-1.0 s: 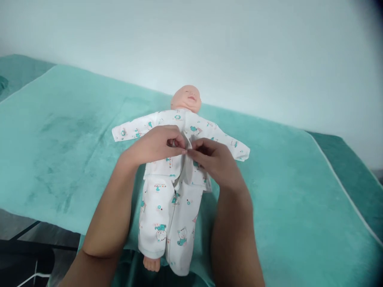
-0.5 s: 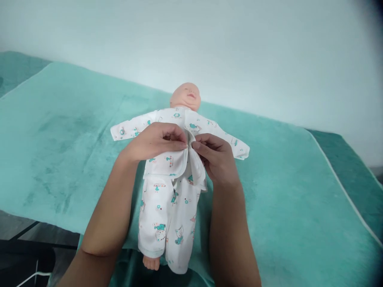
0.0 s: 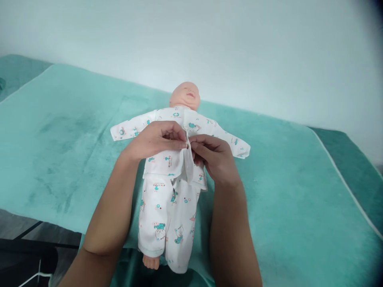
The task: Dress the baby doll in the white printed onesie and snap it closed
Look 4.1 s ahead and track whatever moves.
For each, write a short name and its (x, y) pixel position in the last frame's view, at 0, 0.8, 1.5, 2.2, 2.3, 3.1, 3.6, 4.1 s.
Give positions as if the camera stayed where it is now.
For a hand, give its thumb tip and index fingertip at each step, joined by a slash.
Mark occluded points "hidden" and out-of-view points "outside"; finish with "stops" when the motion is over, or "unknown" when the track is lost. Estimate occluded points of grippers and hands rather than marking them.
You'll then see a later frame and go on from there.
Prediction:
left hand: (188, 145)/(184, 143) (183, 147)/(184, 141) (177, 149)/(180, 140) (187, 137)/(178, 151) (184, 132)/(178, 146) (131, 133)/(129, 121) (112, 133)/(118, 119) (141, 217)/(147, 207)
right hand: (190, 143)/(186, 143) (181, 153)/(189, 148) (179, 149)/(188, 148) (190, 141)/(191, 146) (190, 143)/(191, 147) (226, 139)/(227, 133) (225, 149)/(230, 138) (185, 248)/(192, 230)

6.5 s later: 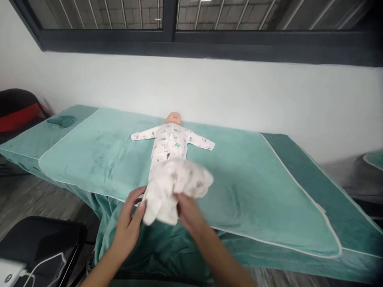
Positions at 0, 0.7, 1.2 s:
left hand: (142, 203)/(145, 189) (162, 133)/(165, 131) (169, 129)/(175, 125)

